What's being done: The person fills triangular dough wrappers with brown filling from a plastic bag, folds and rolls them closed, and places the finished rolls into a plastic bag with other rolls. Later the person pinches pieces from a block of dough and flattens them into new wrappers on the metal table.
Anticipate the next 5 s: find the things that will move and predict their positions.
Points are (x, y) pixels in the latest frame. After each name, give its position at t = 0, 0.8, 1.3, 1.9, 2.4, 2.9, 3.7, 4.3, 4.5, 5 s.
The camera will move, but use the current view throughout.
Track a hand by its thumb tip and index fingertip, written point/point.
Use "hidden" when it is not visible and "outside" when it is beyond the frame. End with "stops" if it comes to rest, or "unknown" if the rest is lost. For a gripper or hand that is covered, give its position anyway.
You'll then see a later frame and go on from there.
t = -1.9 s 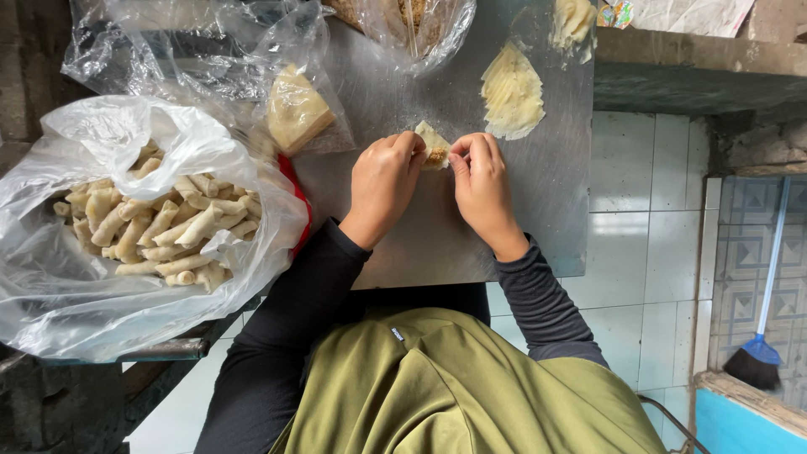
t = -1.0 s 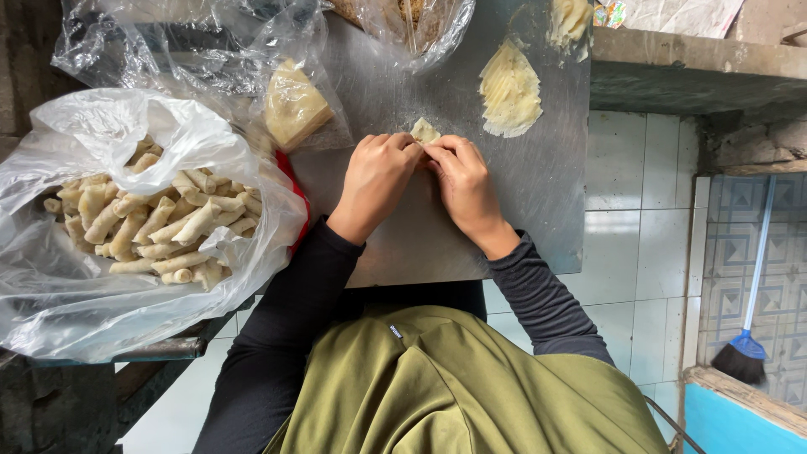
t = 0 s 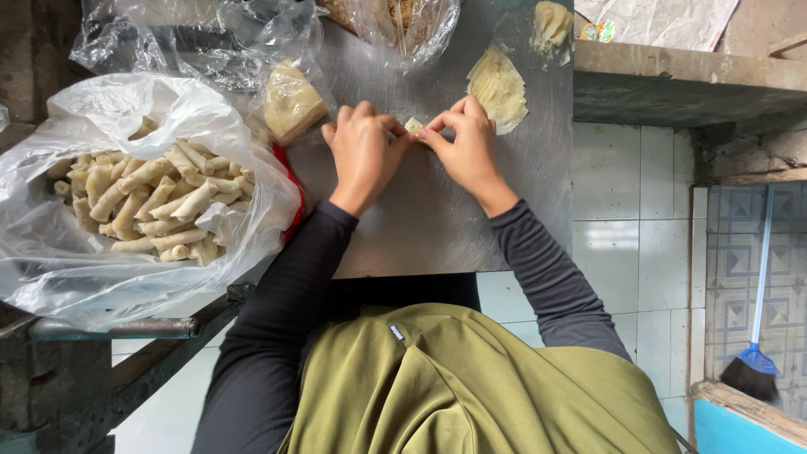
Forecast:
triangular dough wrapper: (415, 131) (410, 126) (383, 134) hidden hidden hidden hidden hidden hidden hidden
triangular dough wrapper: hidden hidden hidden (469, 129) (521, 101) (422, 146) (409, 147) stops
small clear plastic spoon: (398, 20) (398, 20) (398, 20) (398, 20) (398, 20) (398, 20) (385, 22) outside outside outside
left hand: (409, 142)/(399, 137) (395, 92)/(382, 77) (388, 135)/(371, 125) (125, 215)/(86, 195) (470, 138)/(470, 131) (393, 153)/(391, 139) (380, 153)/(360, 144) (382, 153)/(373, 150) (390, 147)/(380, 148) (386, 146)/(380, 134)
right hand: (423, 136)/(432, 134) (414, 95)/(432, 94) (493, 92)/(498, 96) (470, 144)/(475, 138) (538, 88)/(542, 87) (458, 106)/(455, 102) (377, 62)/(376, 39) outside outside outside

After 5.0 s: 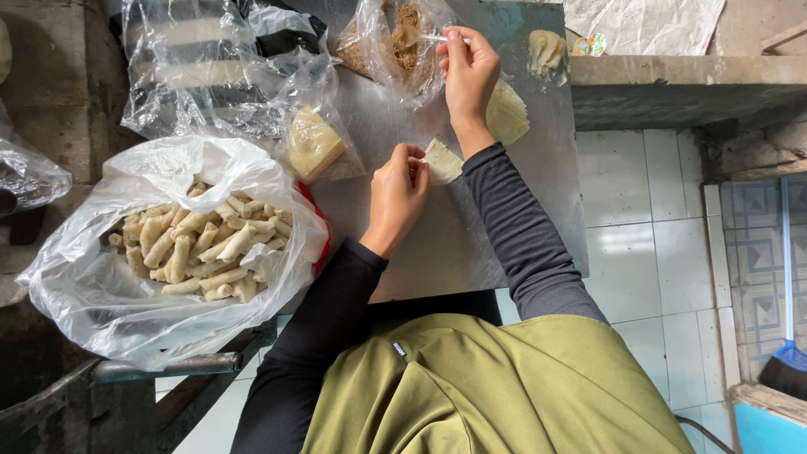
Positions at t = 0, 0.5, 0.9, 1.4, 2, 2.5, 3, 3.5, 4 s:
small clear plastic spoon: (429, 38) (444, 64) (458, 167) (457, 181) (408, 64) stops
left hand: (424, 163)/(418, 153) (431, 167)/(416, 157) (420, 165)/(417, 156) (410, 171)/(419, 158) (428, 173)/(428, 161) (437, 193)/(432, 183) (431, 182)/(434, 179) (432, 170)/(429, 172) (428, 177)/(429, 169)
right hand: (452, 24)/(442, 24) (495, 69)/(483, 64) (495, 169)/(487, 163) (484, 204)/(476, 197) (449, 79)/(459, 47) (462, 171)/(469, 169) (449, 172)/(456, 165) stops

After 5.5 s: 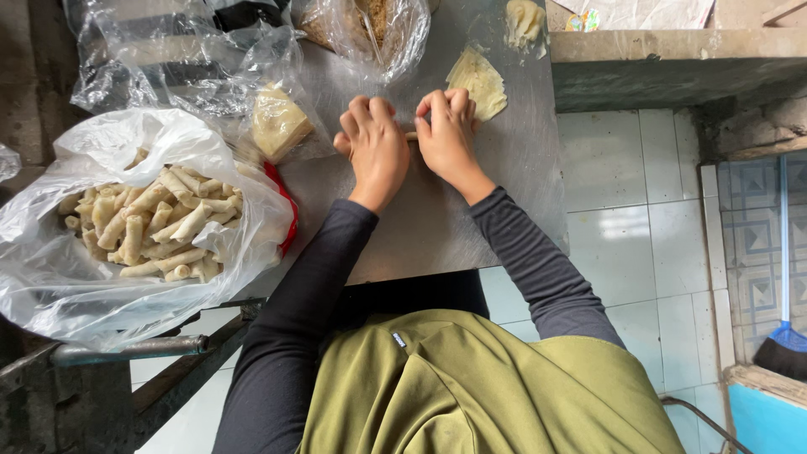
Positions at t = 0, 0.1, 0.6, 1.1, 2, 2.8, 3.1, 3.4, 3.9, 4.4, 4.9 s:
triangular dough wrapper: (411, 135) (409, 129) (378, 154) hidden hidden hidden hidden hidden hidden hidden hidden
triangular dough wrapper: hidden hidden hidden hidden hidden (503, 80) (509, 70) (421, 119) (393, 143) stops
triangular dough wrapper: hidden hidden hidden hidden (539, 68) (566, 70) (563, 70) (508, 97) (433, 110) stops
small clear plastic spoon: (371, 33) (371, 33) (371, 33) (371, 33) (371, 33) (371, 33) (371, 33) (371, 33) (371, 33) (375, 14) outside
left hand: (395, 126)/(389, 109) (396, 106)/(387, 95) (381, 163)/(362, 158) (231, 153)/(206, 137) (467, 95)/(460, 92) (503, 57)/(497, 61) (516, 61)/(505, 63) (407, 111)/(402, 112) (374, 143)/(369, 141) stops
right hand: (416, 121)/(423, 113) (414, 106)/(422, 101) (502, 82)/(506, 87) (508, 77)/(511, 81) (532, 62)/(535, 64) (552, 62)/(555, 65) (550, 66)/(551, 67) (481, 105)/(484, 106) (421, 98)/(426, 85) (386, 41)/(391, 26) outside

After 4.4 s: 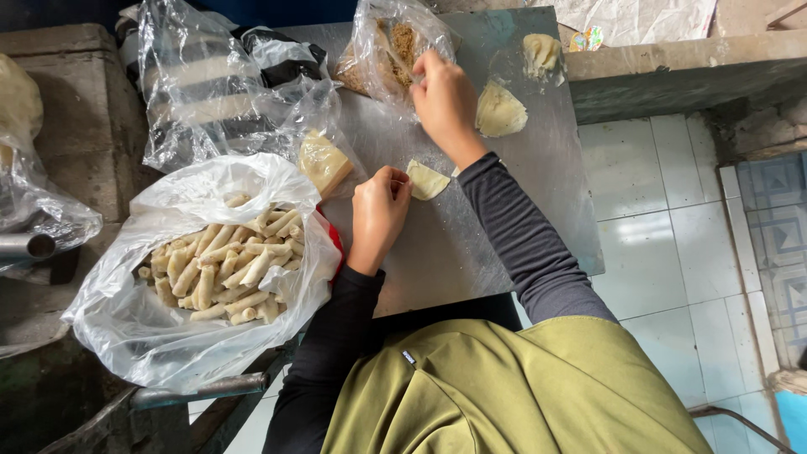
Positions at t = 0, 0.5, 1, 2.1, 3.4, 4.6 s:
small clear plastic spoon: (402, 63) (404, 34) (425, 67) (450, 80) (471, 174) (406, 76)
right hand: (413, 86)/(418, 73) (422, 35)/(419, 32) (444, 65)/(442, 63) (485, 94)/(480, 89) (511, 187)/(503, 181) (471, 174)/(465, 171)

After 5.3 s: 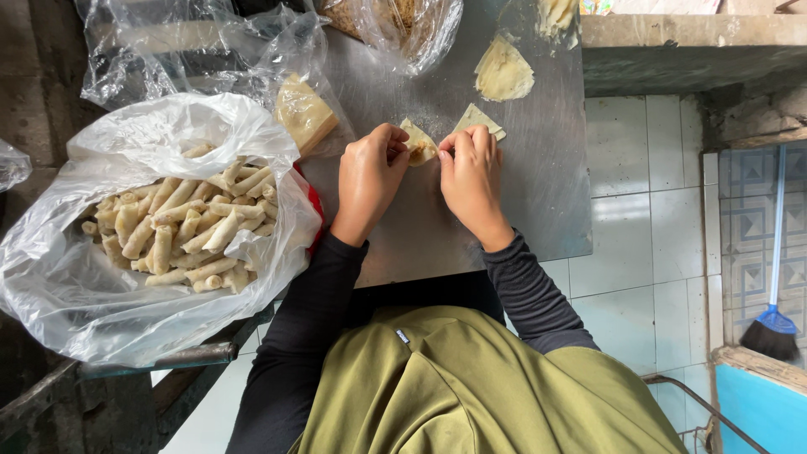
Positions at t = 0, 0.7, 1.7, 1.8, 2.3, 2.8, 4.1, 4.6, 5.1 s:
triangular dough wrapper: (417, 144) (417, 143) (412, 138) (412, 137) (414, 134) (410, 137) (411, 127) (413, 116) (423, 131)
left hand: (403, 150)/(401, 138) (405, 151)/(403, 138) (406, 146)/(404, 144) (408, 151)/(405, 145) (405, 139)/(402, 138) (412, 149)/(407, 149) (403, 129)/(400, 128) (404, 91)/(392, 85) (422, 135)/(413, 132)
right hand: (442, 154)/(446, 148) (435, 149)/(441, 142) (420, 166)/(418, 151) (425, 155)/(418, 146) (418, 141)/(416, 136) (421, 150)/(427, 143) (414, 127)/(419, 123) (412, 88)/(424, 86) (462, 129)/(467, 128)

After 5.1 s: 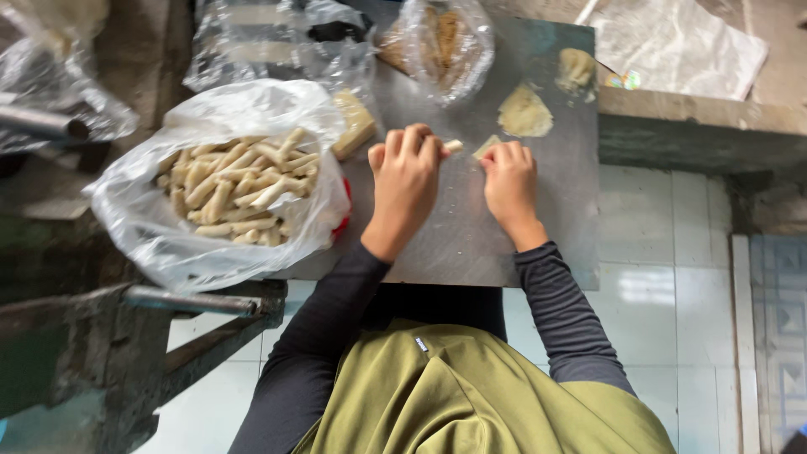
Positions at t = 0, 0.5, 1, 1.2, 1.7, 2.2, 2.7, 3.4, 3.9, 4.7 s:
triangular dough wrapper: (488, 150) (444, 158) (444, 158) (444, 158) (444, 158) (444, 158) (444, 158) (443, 157) (448, 155) (454, 154)
small clear plastic spoon: (438, 53) (438, 53) (443, 34) (456, 28) (456, 52) (469, 53) (468, 154) (463, 166) (495, 112) (451, 49)
left hand: (444, 150)/(437, 146) (206, 188)/(203, 186) (431, 168)/(413, 159) (430, 166)/(417, 160) (424, 156)/(420, 141) (422, 162)/(416, 148) (420, 161)/(415, 145) (422, 158)/(416, 143) (418, 155)/(424, 141) (442, 161)/(437, 147)
right hand: (482, 159)/(487, 158) (468, 80)/(468, 76) (446, 43)/(453, 31) (472, 24)/(471, 20) (470, 55)/(466, 53) (493, 62)/(488, 59) (504, 168)/(497, 164) (504, 188)/(489, 178) (527, 143)/(526, 136) (473, 161)/(478, 156)

